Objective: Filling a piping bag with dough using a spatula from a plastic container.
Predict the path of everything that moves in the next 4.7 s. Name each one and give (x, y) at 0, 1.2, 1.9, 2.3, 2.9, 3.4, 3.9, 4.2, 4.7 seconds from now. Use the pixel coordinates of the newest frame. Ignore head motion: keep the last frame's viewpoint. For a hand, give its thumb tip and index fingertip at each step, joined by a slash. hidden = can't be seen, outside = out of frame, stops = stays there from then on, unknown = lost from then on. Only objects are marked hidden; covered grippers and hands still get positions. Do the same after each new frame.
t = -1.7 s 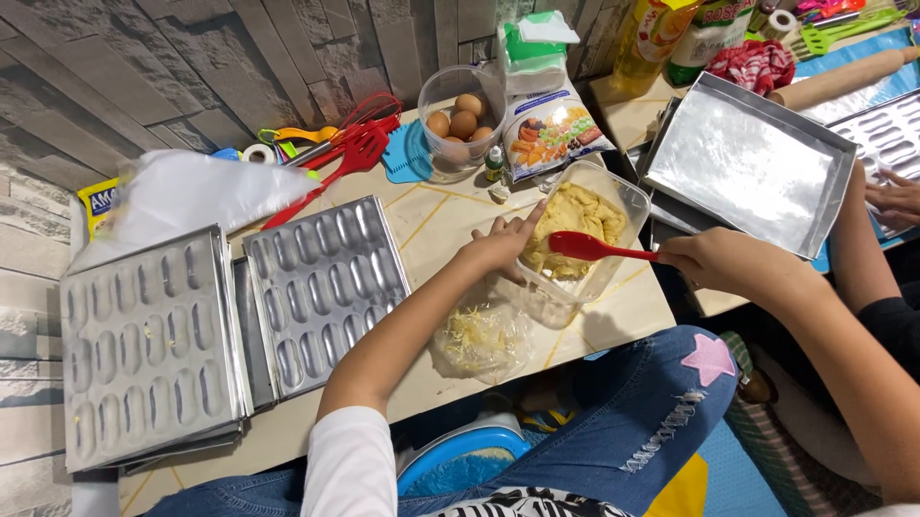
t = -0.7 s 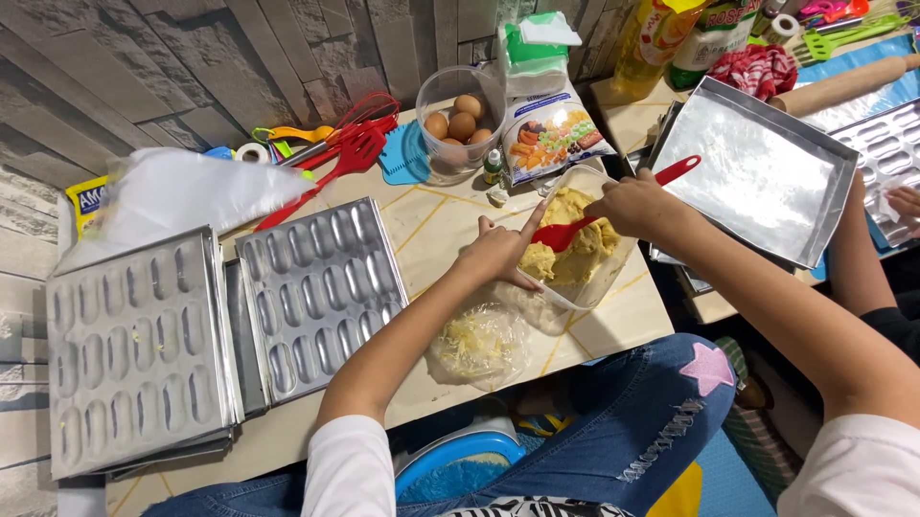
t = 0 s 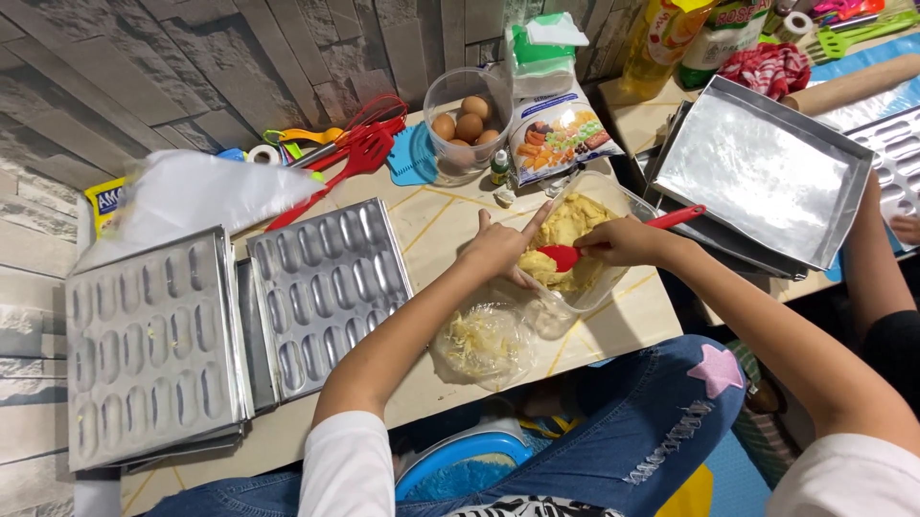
red silicone spatula: (618, 237) (623, 243) (652, 265) (629, 267) (617, 264) (638, 272) (652, 273) (646, 276) (613, 334)
clear plastic piping bag: (486, 342) (486, 342) (486, 342) (486, 342) (486, 342) (486, 342) (486, 342) (486, 342) (464, 343)
left hand: (534, 294)/(544, 203) (534, 292)/(546, 202) (534, 291)/(545, 203) (540, 294)/(547, 205) (534, 291)/(545, 206) (536, 292)/(546, 208) (512, 279)/(500, 227) (433, 343)/(426, 325) (426, 374)/(420, 349)
right hand: (587, 254)/(580, 252) (578, 264)/(573, 258) (596, 276)/(602, 277) (574, 273)/(578, 271) (594, 269)/(604, 278) (626, 273)/(617, 268) (633, 275)/(627, 262) (628, 277)/(623, 263) (591, 339)/(578, 322)

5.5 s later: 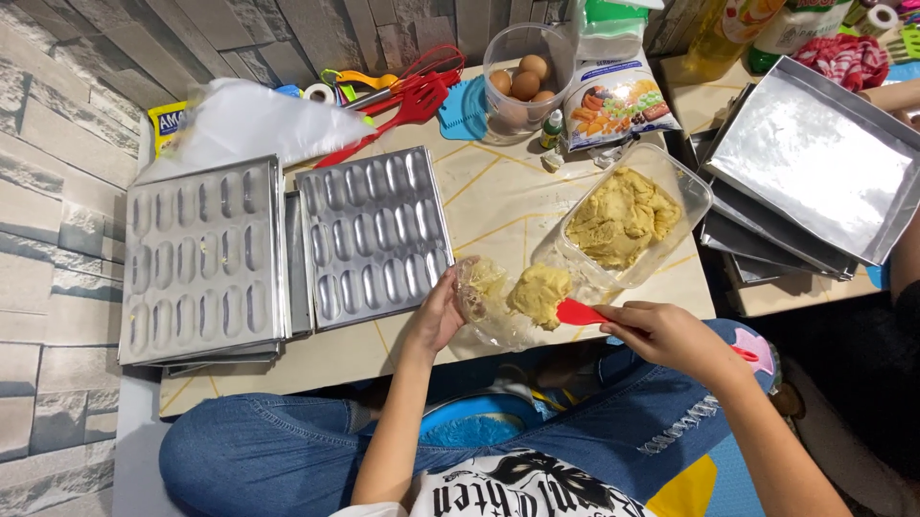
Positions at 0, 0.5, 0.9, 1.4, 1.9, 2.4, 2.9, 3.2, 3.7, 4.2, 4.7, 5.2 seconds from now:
red silicone spatula: (640, 327) (611, 309) (600, 296) (584, 290) (568, 282) (568, 278) (595, 270) (596, 267) (574, 245) (583, 252) (596, 257) (598, 291)
clear plastic piping bag: (493, 302) (487, 303) (483, 298) (477, 285) (471, 284) (474, 292) (495, 289) (496, 284) (491, 270) (495, 267) (495, 287) (496, 301)
left hand: (448, 271)/(470, 260) (439, 269)/(469, 259) (482, 283)/(482, 256) (497, 312)/(517, 292) (481, 319)/(486, 279) (446, 284)/(453, 273) (475, 294)/(463, 266) (477, 290)/(471, 261) (470, 305)/(463, 280) (507, 299)/(487, 257) (508, 326)/(486, 260) (475, 323)/(481, 296)
right hand: (607, 326)/(596, 314) (574, 314)/(564, 297) (556, 307)/(550, 289) (545, 300)/(545, 291) (531, 289)/(531, 282) (524, 290)/(527, 282) (565, 276)/(559, 281) (568, 275)/(563, 280) (560, 252)/(548, 254) (558, 260)/(551, 268) (563, 270)/(554, 274) (575, 304)/(550, 299)

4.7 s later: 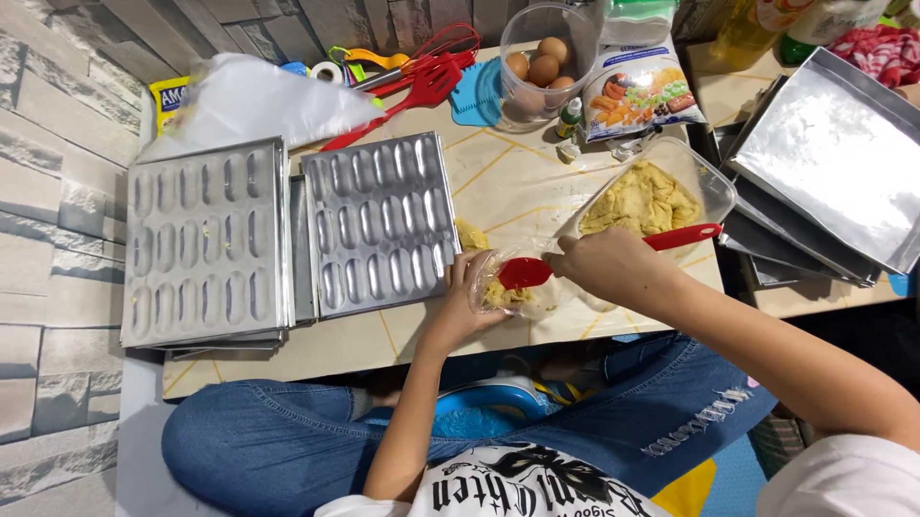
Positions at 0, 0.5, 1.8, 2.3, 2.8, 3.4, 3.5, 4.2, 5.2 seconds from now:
red silicone spatula: (609, 253) (610, 289) (596, 277) (636, 275) (675, 314) (703, 262) stops
clear plastic piping bag: (503, 280) (504, 295) (494, 280) (510, 285) (506, 282) (507, 292) (509, 292) (516, 157) (511, 166)
left hand: (515, 320)/(494, 252) (481, 317)/(488, 289) (506, 305)/(517, 285) (480, 280)/(492, 270) (483, 295)/(492, 282) (452, 310)/(460, 309) (454, 300)/(463, 300) (438, 102)/(446, 105) (479, 100)/(486, 101)
right hand: (574, 265)/(565, 268) (585, 300)/(560, 294) (566, 278)/(553, 281) (602, 281)/(585, 270) (651, 326)/(626, 303) (598, 339)/(600, 295) (568, 336)/(571, 296) (638, 97)/(628, 110) (531, 200)/(531, 198)

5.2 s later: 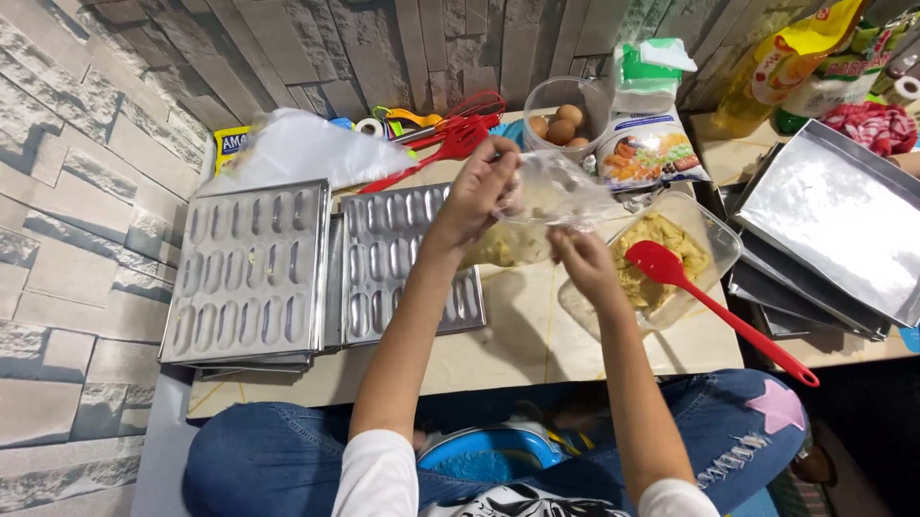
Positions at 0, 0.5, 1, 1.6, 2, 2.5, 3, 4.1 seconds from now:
clear plastic piping bag: (535, 213) (520, 184) (531, 186) (525, 234) (527, 236) (553, 217) (568, 218) (584, 291)
left hand: (511, 155)/(517, 156) (477, 238)/(450, 197) (509, 190)/(539, 186) (549, 173)/(565, 193) (559, 186)/(559, 225) (520, 214)/(526, 213) (553, 330)/(550, 293) (485, 263)/(517, 257)
right hand: (551, 244)/(551, 244) (546, 190)/(557, 217) (536, 242)/(544, 237) (528, 239)/(526, 266) (507, 257)/(494, 252) (524, 224)/(504, 243) (569, 193)/(546, 203) (580, 296)/(570, 274)

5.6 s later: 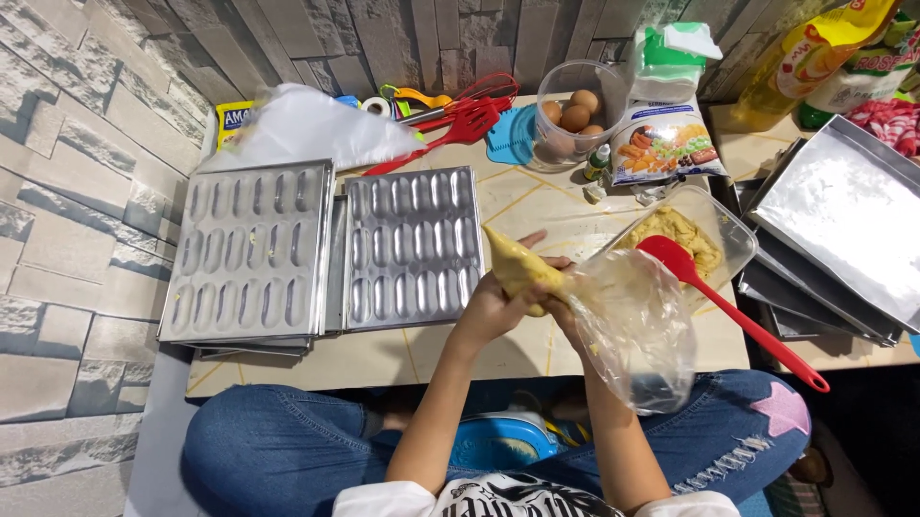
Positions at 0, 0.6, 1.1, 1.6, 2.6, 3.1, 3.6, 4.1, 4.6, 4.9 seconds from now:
clear plastic piping bag: (572, 293) (523, 308) (536, 290) (521, 269) (512, 291) (516, 301) (526, 308) (515, 291) (532, 309) (528, 301)
left hand: (544, 292)/(537, 239) (528, 280)/(542, 273) (516, 241)/(550, 236) (484, 241)/(504, 227) (538, 292)/(533, 265) (507, 267)/(539, 265) (511, 277)/(534, 250) (503, 253)/(513, 248) (544, 290)/(543, 259) (538, 274)/(546, 270)
right hand: (546, 329)/(557, 280) (680, 315)/(663, 295) (539, 301)/(546, 326) (548, 296)/(561, 295) (518, 309)/(529, 336) (514, 344)/(500, 317) (523, 328)/(525, 349) (524, 313)/(520, 278) (527, 304)/(520, 320) (518, 328)/(513, 302)

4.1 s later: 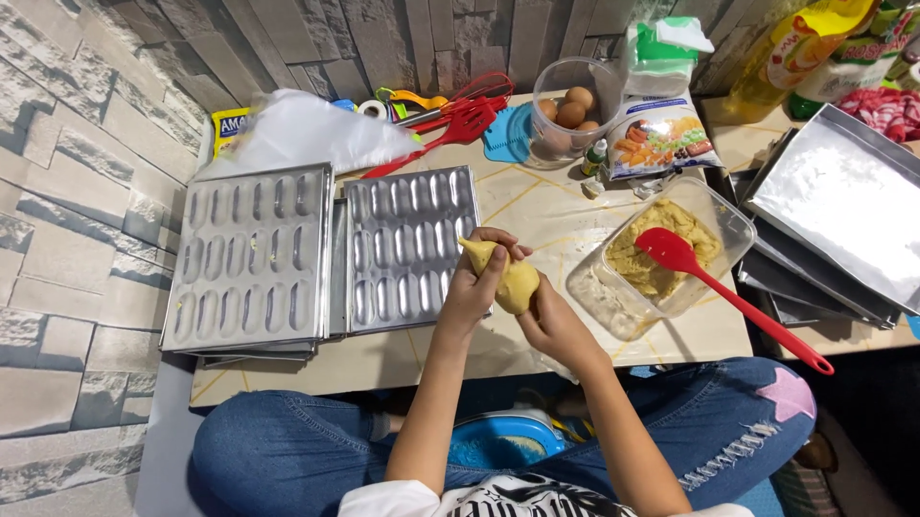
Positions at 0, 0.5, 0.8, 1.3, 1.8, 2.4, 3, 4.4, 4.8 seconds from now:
clear rectangular dough container: (671, 247) (671, 247) (671, 247) (671, 247) (671, 247) (695, 256) (697, 245) stops
clear plastic piping bag: (515, 286) (533, 303) (528, 296) (531, 300) (531, 327) (518, 311) (518, 298) (489, 286) (485, 282)
left hand: (502, 248)/(512, 243) (544, 284)/(543, 253) (538, 268)/(545, 264) (522, 277)/(526, 262) (522, 305)/(536, 287) (516, 294)/(518, 258) (522, 291)/(510, 245) (481, 256)/(490, 242) (459, 260)/(466, 246)
right hand: (524, 308)/(520, 273) (527, 299)/(521, 315) (519, 323)/(513, 297) (529, 304)/(532, 300) (530, 313)/(537, 306) (681, 328)/(680, 322) (542, 344)/(552, 290) (510, 309)/(502, 303) (519, 286)/(523, 287)

